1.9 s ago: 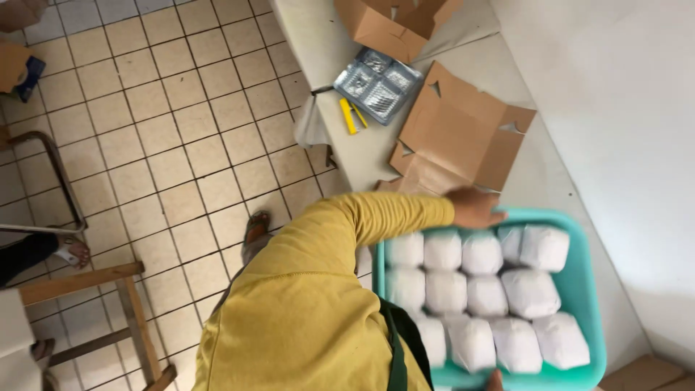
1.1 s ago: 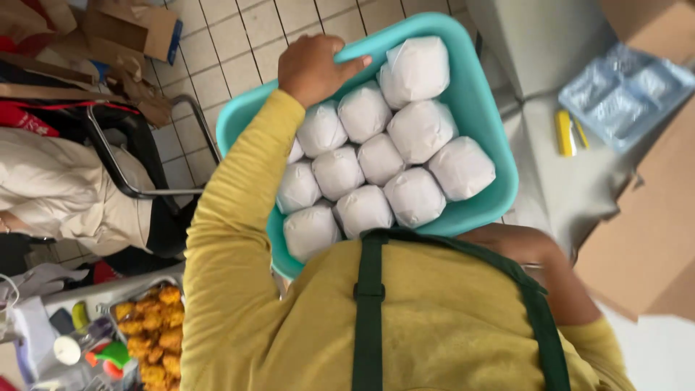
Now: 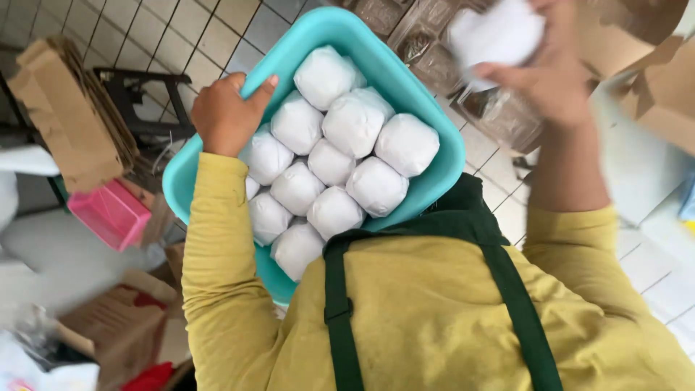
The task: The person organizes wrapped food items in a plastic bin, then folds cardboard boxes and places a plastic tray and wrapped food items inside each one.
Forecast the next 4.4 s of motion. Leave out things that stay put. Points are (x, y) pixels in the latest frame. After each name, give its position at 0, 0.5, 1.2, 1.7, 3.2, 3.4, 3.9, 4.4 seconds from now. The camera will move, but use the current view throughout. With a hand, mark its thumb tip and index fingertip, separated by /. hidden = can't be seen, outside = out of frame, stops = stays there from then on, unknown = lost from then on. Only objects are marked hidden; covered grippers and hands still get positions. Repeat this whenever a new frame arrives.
teal plastic bin: (320, 152) (332, 103) (357, 80) (360, 65) (350, 59) (352, 59) (355, 50) (339, 69)
white wrapped food packet: (496, 38) (544, 85) stops
white wrapped food packet: (353, 123) (353, 123) outside outside outside stops
white wrapped food packet: (327, 76) (327, 76) (327, 76) (327, 76) (327, 76) (327, 76) outside outside
left hand: (277, 80)/(249, 100) (328, 6)/(290, 18) outside/(299, 0) outside outside/(287, 7) outside outside outside/(268, 10)
right hand: (481, 74)/(530, 10) (540, 91)/(568, 55) outside (607, 1)/outside unknown

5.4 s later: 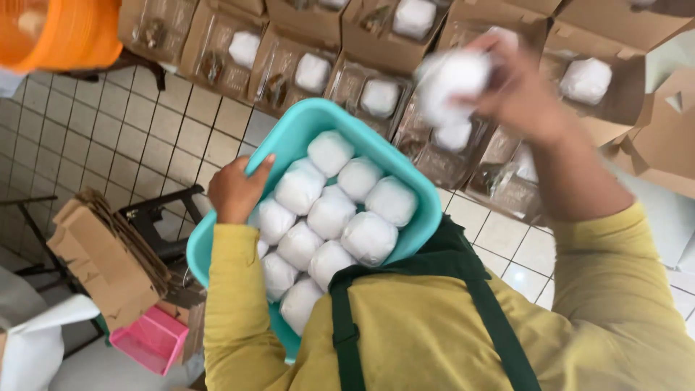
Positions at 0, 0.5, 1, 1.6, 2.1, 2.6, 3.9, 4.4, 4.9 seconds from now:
teal plastic bin: (313, 223) (289, 215) (275, 171) (252, 176) (264, 180) (263, 154) (161, 154) (148, 149) (98, 132)
white wrapped food packet: (390, 200) (390, 200) (390, 200) (390, 200) (390, 200) (390, 200) outside outside hidden
white wrapped food packet: hidden hidden hidden hidden hidden hidden (243, 135) (243, 135) (217, 139)
left hand: (275, 161)/(258, 173) (234, 168)/(223, 189) (227, 121)/(209, 144) (200, 116)/(185, 139) (210, 123)/(197, 149) (213, 108)/(194, 131) (97, 110)/(90, 138) (81, 116)/(76, 140) (44, 84)/(29, 105)

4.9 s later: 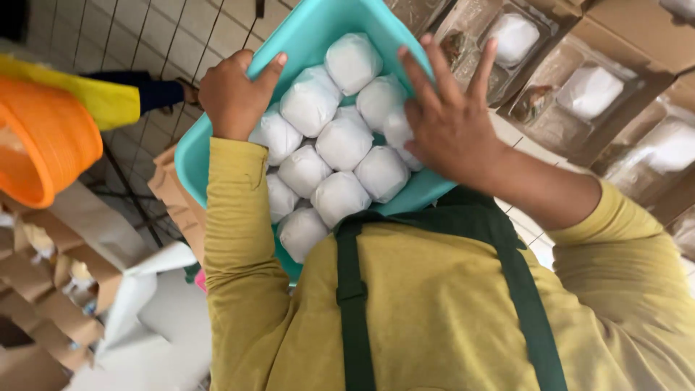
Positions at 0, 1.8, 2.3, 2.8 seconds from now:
teal plastic bin: (326, 130) (290, 121) (304, 78) (302, 69)
white wrapped food packet: (309, 104) (309, 104) (309, 104) (288, 30)
left hand: (283, 58)/(252, 81) (215, 62)/(193, 71) outside/(226, 6) outside/(231, 15)

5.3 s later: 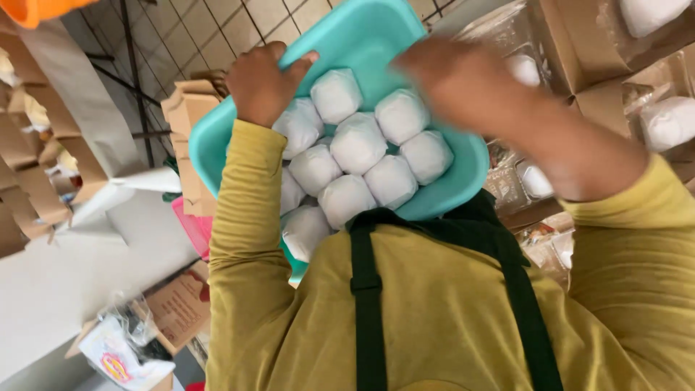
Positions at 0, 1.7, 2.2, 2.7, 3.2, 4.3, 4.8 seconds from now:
teal plastic bin: (342, 141) (321, 131) (340, 154) (410, 345) outside outside outside
left hand: (316, 57)/(281, 69) (279, 54)/(257, 61) (352, 78)/(330, 61) (439, 240)/(476, 230) outside outside outside
right hand: (431, 80)/(414, 55) outside (422, 219)/(475, 182) (397, 388)/(429, 379) outside outside outside

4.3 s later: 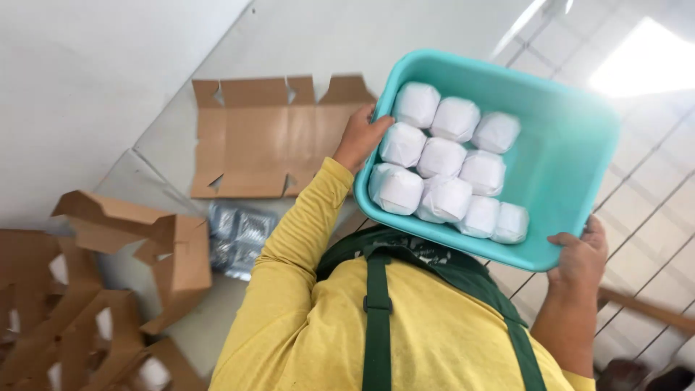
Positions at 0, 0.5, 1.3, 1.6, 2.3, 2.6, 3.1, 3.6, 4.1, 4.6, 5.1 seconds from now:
teal plastic bin: (485, 160) outside outside outside outside outside hidden hidden hidden hidden hidden
partly folded cardboard box: (147, 255) (147, 255) (147, 255) outside outside outside outside outside outside outside outside
flat cardboard box blank: (277, 136) (277, 136) outside outside stops
left hand: (391, 119)/(391, 111) outside (348, 8)/(343, 39) outside/(288, 26) outside outside outside outside outside outside outside
right hand: (556, 233)/(577, 203) outside outside outside outside outside outside outside outside outside outside

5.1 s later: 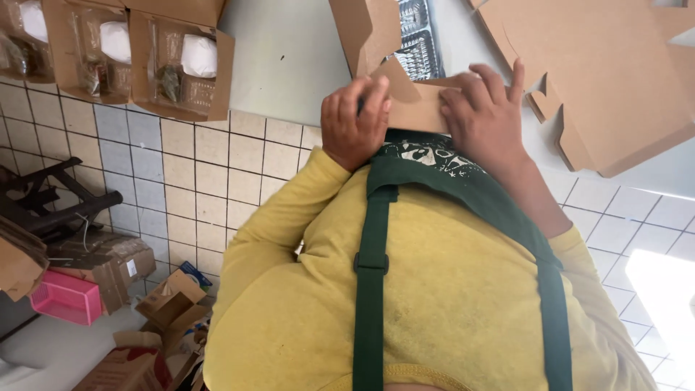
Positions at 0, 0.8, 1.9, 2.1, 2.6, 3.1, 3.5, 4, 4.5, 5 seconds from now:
partly folded cardboard box: (402, 87) (422, 99) (400, 97) (394, 95) (394, 78) (395, 74) (397, 73) (404, 76) (403, 69) (373, 92)
yellow stapler: hidden hidden (477, 105) (550, 88) (434, 68) (433, 71) (433, 70) (469, 60) (448, 68) outside
left hand: (389, 104)/(392, 90) (414, 96)/(404, 90) (372, 103)/(369, 101) (384, 108)/(378, 109) (408, 112)/(403, 112) (405, 116)/(406, 116) (407, 116)/(405, 114) (415, 120)/(428, 97) (416, 117)/(433, 102) (355, 99)/(348, 105)
right hand: (445, 108)/(448, 102) (422, 124)/(434, 123) (477, 109)/(469, 108) (532, 108)/(539, 71) (421, 37)/(424, 66) (422, 39)/(419, 70) (423, 44)/(418, 78) (509, 17)/(464, 54) (467, 20)/(442, 69) outside/(560, 3)

